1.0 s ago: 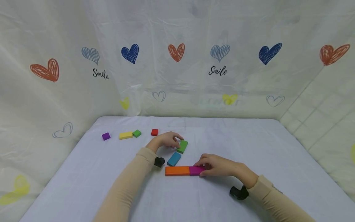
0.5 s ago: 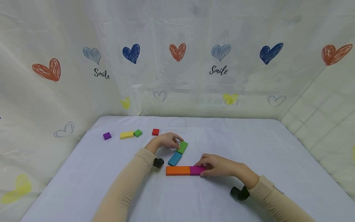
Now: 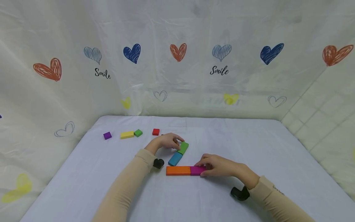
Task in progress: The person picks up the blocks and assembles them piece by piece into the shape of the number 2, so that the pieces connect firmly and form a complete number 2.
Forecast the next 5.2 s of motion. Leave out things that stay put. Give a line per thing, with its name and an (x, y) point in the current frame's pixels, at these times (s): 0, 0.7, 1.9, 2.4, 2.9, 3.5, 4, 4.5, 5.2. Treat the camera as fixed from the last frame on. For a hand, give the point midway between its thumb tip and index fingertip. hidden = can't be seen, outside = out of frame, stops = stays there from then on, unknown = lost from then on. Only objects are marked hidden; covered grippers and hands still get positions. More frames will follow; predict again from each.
left hand: (187, 146) (187, 146) (187, 146) (187, 147) (187, 146) (182, 142) (173, 135) (162, 134) (166, 135)
right hand: (203, 173) (203, 173) (203, 173) (203, 173) (203, 173) (203, 173) (203, 171) (200, 167) (193, 160)

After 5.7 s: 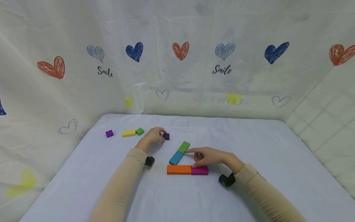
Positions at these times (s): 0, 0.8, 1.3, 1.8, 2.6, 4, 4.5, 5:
small dark purple block: (166, 136) (169, 137) (172, 137) (178, 135) (182, 136) (185, 137) stops
left hand: (170, 137) (173, 138) (176, 137) (182, 136) (186, 137) stops

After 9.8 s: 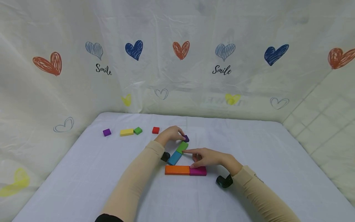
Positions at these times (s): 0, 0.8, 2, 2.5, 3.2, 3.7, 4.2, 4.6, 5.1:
small red block: (156, 130) (156, 130) (156, 130) (156, 130) (158, 130) (162, 131) (166, 131) (169, 131) (173, 132)
left hand: (189, 138) (189, 138) (169, 128) (159, 128) (162, 130) (166, 132) (171, 132) (173, 132) (178, 132)
right hand: (191, 160) (191, 160) (194, 150) (193, 143) stops

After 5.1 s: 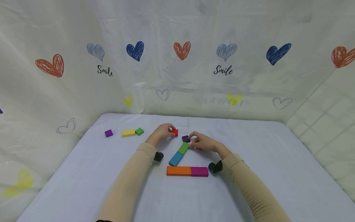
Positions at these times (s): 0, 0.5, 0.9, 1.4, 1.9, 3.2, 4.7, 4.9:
small red block: (175, 133) (177, 134) (178, 133) (179, 133) stops

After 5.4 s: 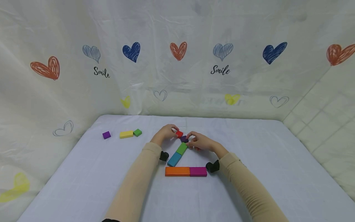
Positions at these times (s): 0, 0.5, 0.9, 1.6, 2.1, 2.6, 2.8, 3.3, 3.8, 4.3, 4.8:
left hand: (183, 134) (183, 134) (181, 132) (169, 127) (149, 125) (139, 128) (138, 130) (139, 132) (141, 132) (143, 133) (145, 134)

